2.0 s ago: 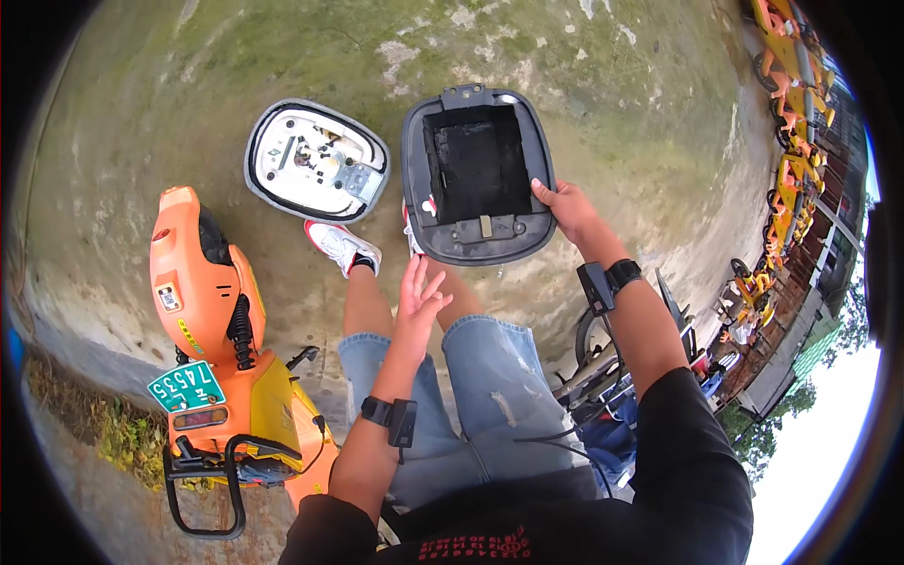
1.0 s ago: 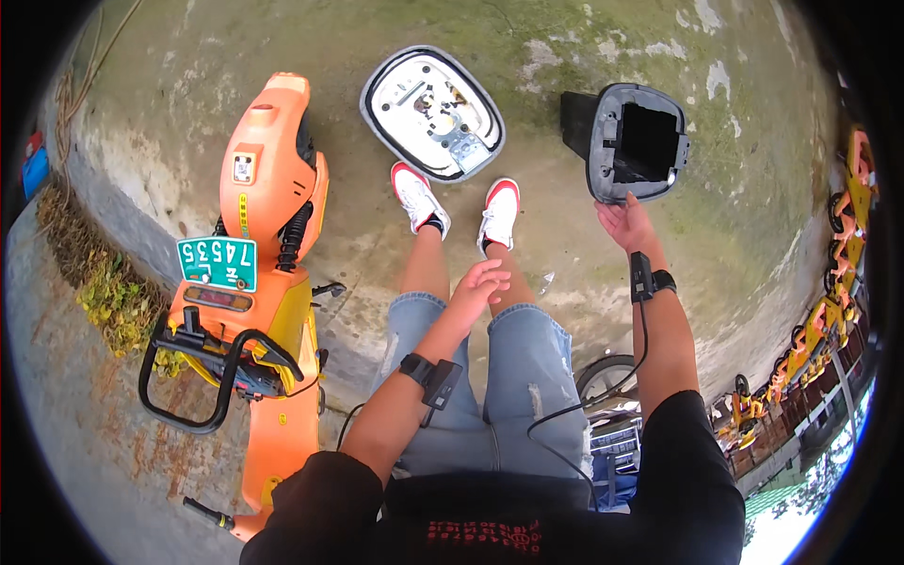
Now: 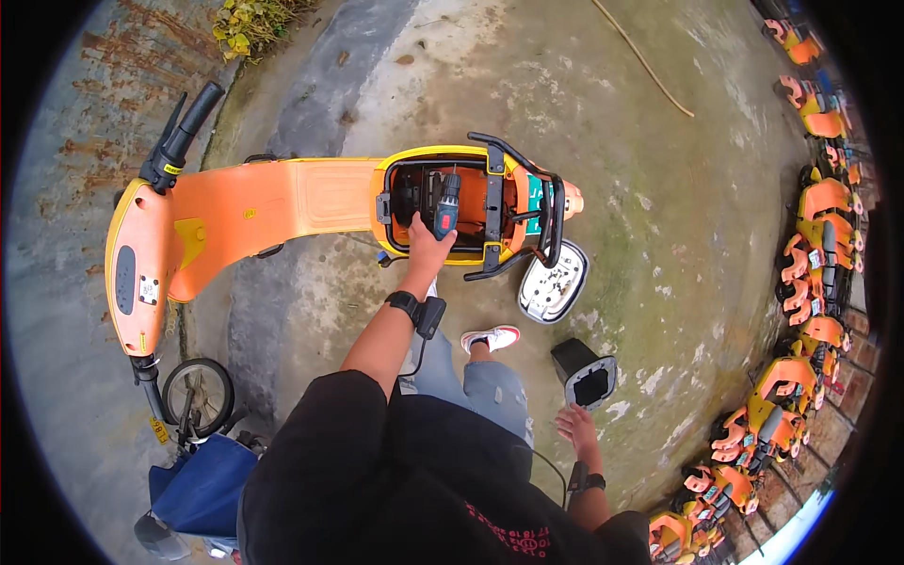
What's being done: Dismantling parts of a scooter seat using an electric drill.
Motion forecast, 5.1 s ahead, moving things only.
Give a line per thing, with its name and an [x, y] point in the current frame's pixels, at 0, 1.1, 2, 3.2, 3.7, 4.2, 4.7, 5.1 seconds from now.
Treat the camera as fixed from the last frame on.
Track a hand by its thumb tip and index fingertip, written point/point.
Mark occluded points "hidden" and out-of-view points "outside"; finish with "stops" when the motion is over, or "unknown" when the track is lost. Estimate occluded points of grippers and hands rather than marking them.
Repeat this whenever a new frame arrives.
blue cordless electric drill: [446, 212] [472, 307] [534, 395] [494, 459] [507, 462] [492, 478] [494, 473] [504, 469]
left hand: [449, 229]/[421, 214] [480, 314]/[489, 311] [487, 361]/[478, 367] [367, 341]/[364, 337] [380, 329]/[374, 324] [462, 252]/[461, 248] [518, 220]/[521, 214] [521, 200]/[522, 193]
right hand: [573, 410]/[571, 404] [489, 359]/[505, 303] [515, 423]/[525, 401] [480, 466]/[482, 460] [492, 465]/[490, 462] [476, 485]/[475, 483] [477, 472]/[476, 477] [488, 472]/[485, 471]

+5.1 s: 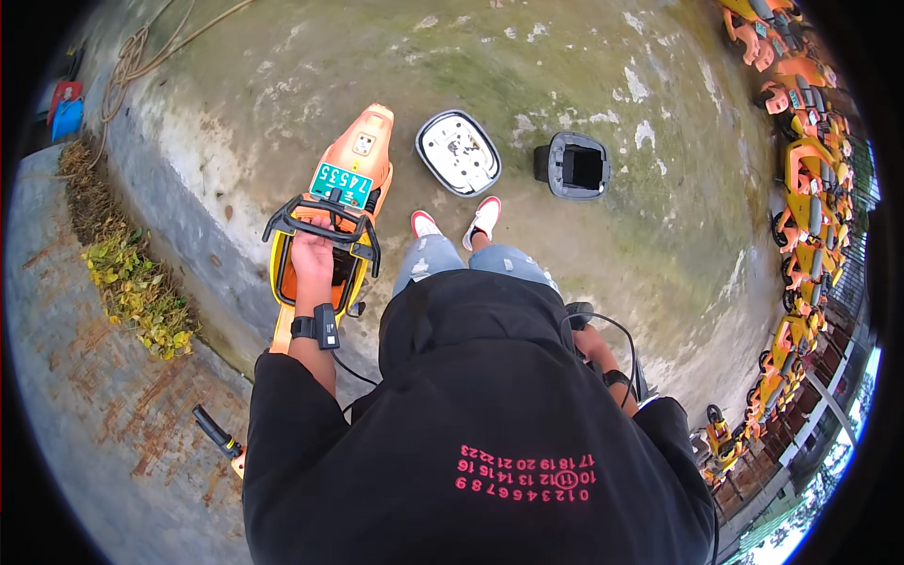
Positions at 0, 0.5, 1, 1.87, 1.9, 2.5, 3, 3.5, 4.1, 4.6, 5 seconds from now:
blue cordless electric drill: [579, 316] [574, 334] [548, 352] [509, 395] [506, 398] [572, 395] [652, 463] [625, 392] [628, 393] [630, 391] [655, 371]
left hand: [313, 226]/[311, 218] [311, 204]/[320, 198] [314, 197]/[315, 201] [441, 207]/[439, 212] [446, 208]/[444, 214] [444, 198]/[442, 203] [445, 172]/[441, 177] [545, 154]/[540, 154] [648, 217]/[640, 212] [723, 256]/[719, 250] [741, 320]/[738, 317]
right hand: [567, 335]/[571, 331] [566, 347]/[572, 342] [535, 368]/[538, 366] [496, 403]/[495, 400] [495, 405]/[494, 403] [558, 398]/[562, 391] [644, 464]/[657, 450] [625, 389]/[623, 384] [629, 389]/[626, 385] [631, 388]/[628, 388] [662, 366]/[657, 364]

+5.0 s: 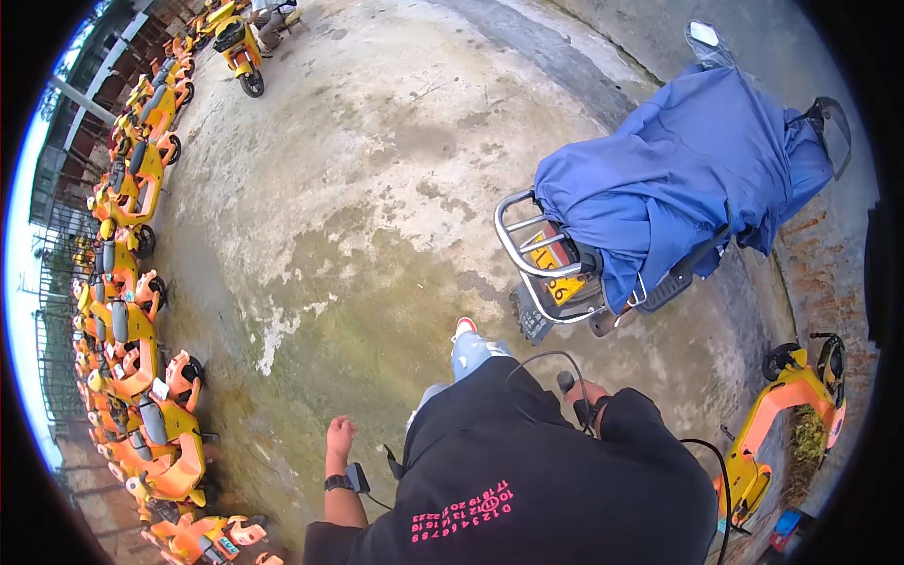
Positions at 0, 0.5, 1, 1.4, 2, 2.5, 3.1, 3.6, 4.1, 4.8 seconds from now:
blue cordless electric drill: [568, 384] [534, 356] [500, 215] [475, 132] [485, 13] outside outside outside outside outside
left hand: [347, 425]/[348, 420] [321, 322]/[325, 325] [353, 121]/[362, 118] [321, 126]/[329, 127] [343, 82]/[344, 86] outside outside outside outside outside
right hand: [565, 400]/[571, 402] [520, 370]/[520, 377] [461, 262]/[464, 272] [467, 135]/[471, 144] [480, 16]/[482, 19] outside outside outside outside outside

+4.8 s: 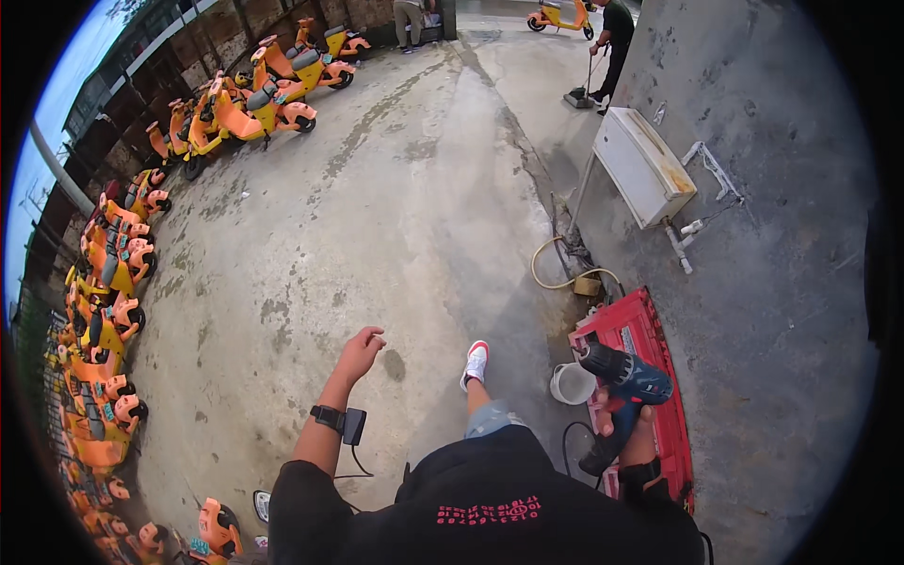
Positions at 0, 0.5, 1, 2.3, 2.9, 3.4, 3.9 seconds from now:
blue cordless electric drill: [627, 379] [565, 154] [552, 94] [625, 65] [683, 100] [726, 138] [781, 169]
left hand: [377, 342]/[378, 335] [335, 346]/[338, 353] [390, 156]/[389, 159] [616, 65]/[610, 64] [679, 95]/[674, 93] [721, 141]/[716, 136] [780, 173]/[777, 168]
right hand: [645, 407]/[612, 366] [576, 158]/[558, 152] [554, 93]/[545, 99] [622, 55]/[626, 63] [683, 91]/[685, 98] [729, 126]/[733, 137] [782, 160]/[786, 172]

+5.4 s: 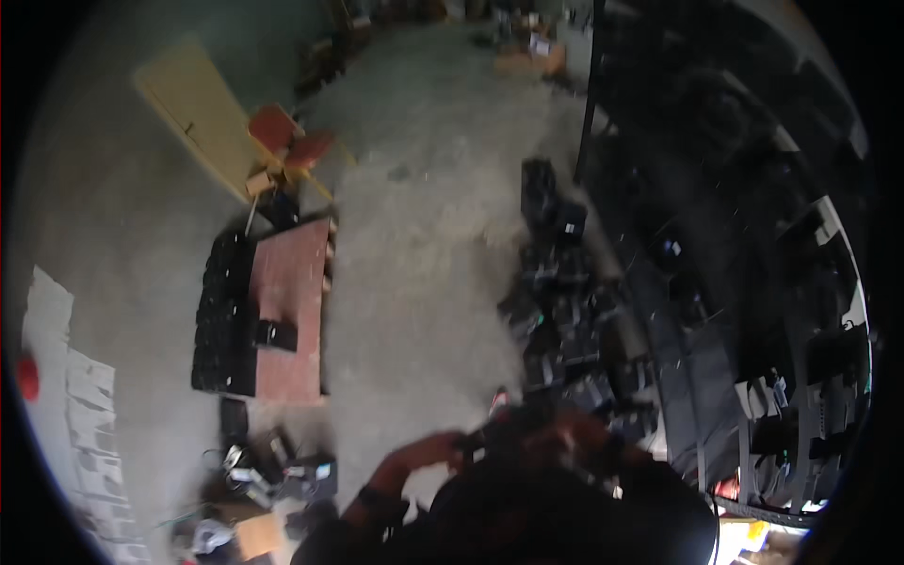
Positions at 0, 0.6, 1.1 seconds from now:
blue cordless electric drill: [506, 431] [435, 186] [446, 100]
left hand: [473, 461]/[480, 457] [420, 210]/[428, 212] [432, 113]/[434, 117]
right hand: [534, 444]/[512, 444] [440, 181]/[430, 191] [448, 88]/[442, 92]

